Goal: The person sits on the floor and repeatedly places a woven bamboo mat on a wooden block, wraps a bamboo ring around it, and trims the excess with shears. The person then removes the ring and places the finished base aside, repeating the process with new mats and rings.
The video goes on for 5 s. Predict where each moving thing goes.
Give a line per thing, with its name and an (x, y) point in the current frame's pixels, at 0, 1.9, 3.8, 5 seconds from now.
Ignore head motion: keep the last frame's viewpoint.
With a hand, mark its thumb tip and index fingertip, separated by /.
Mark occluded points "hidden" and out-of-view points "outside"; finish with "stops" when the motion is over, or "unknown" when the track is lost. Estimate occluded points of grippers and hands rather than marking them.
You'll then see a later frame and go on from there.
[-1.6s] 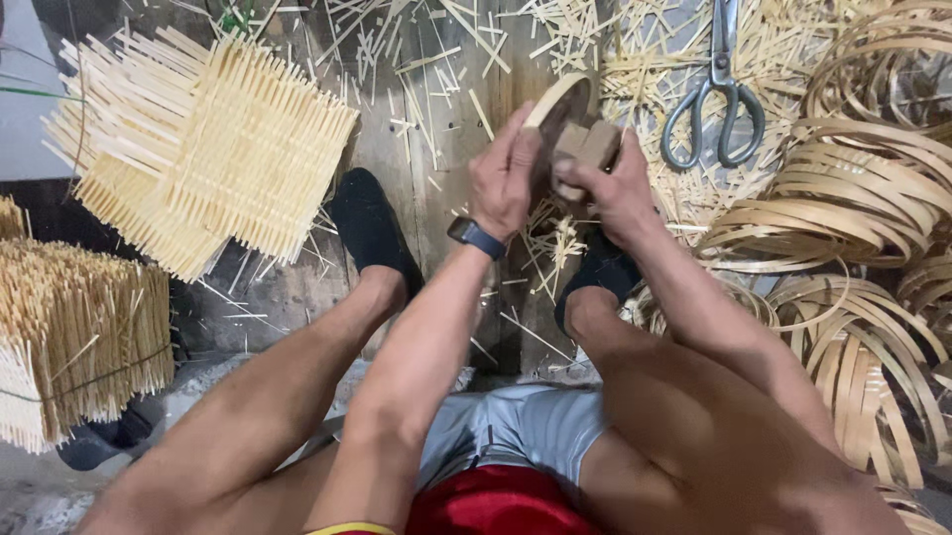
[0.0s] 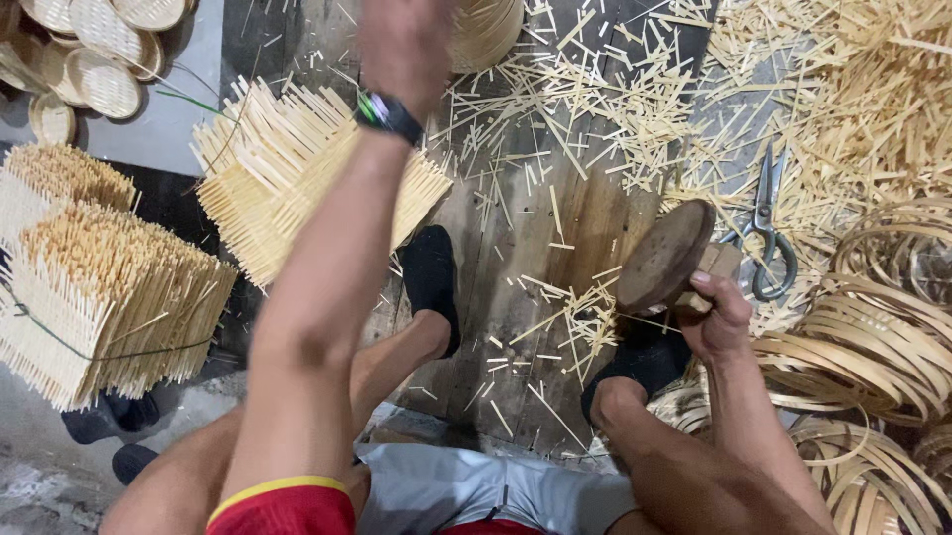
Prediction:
round wooden block with square base: (677, 262) (568, 219) (568, 219) hidden
woven bamboo mat: (364, 193) (364, 193) (364, 193) (587, 235)
left hand: (429, 12)/(440, 2) (426, 76)/(394, 33) outside (577, 313)/(594, 291)
right hand: (704, 279)/(679, 258) (689, 96)/(663, 41) (645, 347)/(625, 303) (651, 244)/(642, 236)

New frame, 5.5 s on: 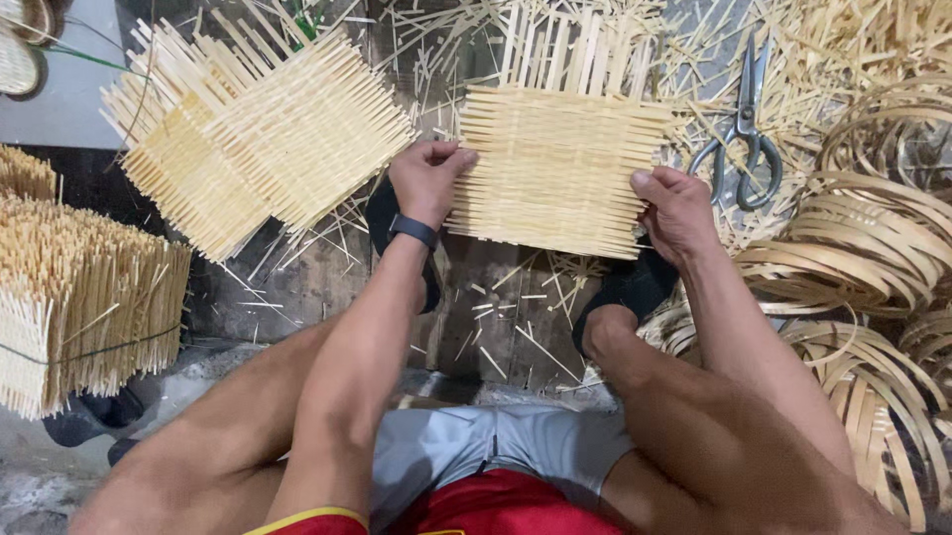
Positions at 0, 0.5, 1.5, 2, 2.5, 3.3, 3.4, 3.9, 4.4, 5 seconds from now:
woven bamboo mat: (558, 166) (545, 164) (574, 167) (578, 159) (609, 181) stops
woven bamboo mat: hidden (544, 163) (285, 172) stops
bamboo ring: hidden hidden hidden hidden hidden hidden hidden (895, 165) (694, 187) (654, 324)
left hand: (474, 157)/(458, 148) (441, 158)/(435, 154) (505, 174)/(480, 149) (497, 168)/(490, 149) (432, 137)/(407, 116) (428, 140)/(410, 118) (431, 135)/(411, 113) (708, 142)/(720, 116) (621, 104)/(634, 137) (613, 115)/(638, 224)
right hand: (633, 177)/(627, 175) (643, 172)/(639, 172) (629, 178)/(642, 164) (619, 176)/(645, 166) outside outside outside outside (701, 238)/(729, 193) (629, 215)/(649, 206)

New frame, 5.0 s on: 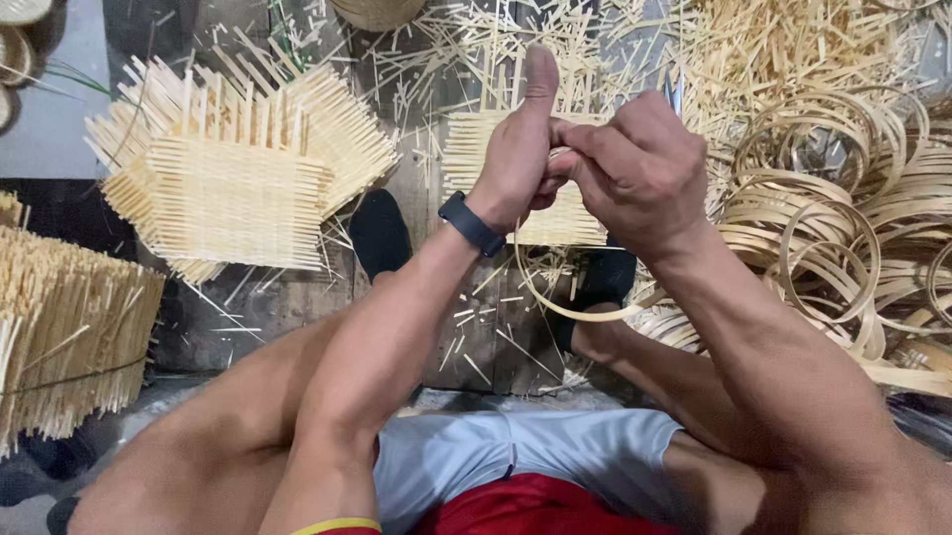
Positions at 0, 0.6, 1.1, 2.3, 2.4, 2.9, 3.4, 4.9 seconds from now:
woven bamboo mat: (524, 178) (524, 178) (524, 178) (524, 178) (524, 178) (524, 178) (568, 123) (539, 160)
bamboo ring: (588, 238) (556, 142) (553, 161) (531, 155) (537, 154) (536, 162) (551, 138) hidden
metal shears: (675, 136) (675, 136) (675, 136) (675, 136) (675, 136) (675, 136) (675, 136) (671, 158)
left hand: (529, 52)/(563, 159) (489, 67)/(498, 100) (505, 86)/(489, 114) (477, 146)/(471, 137) (482, 146)/(475, 137) (485, 151)/(477, 143) (541, 94)/(539, 91) (494, 223)/(495, 204)
right hand: (555, 149)/(569, 135) (654, 75)/(621, 113) (620, 85)/(645, 129) (582, 149)/(592, 142) (587, 149)/(595, 142) (585, 155)/(591, 149) (515, 201)/(514, 152) (644, 201)/(691, 180)

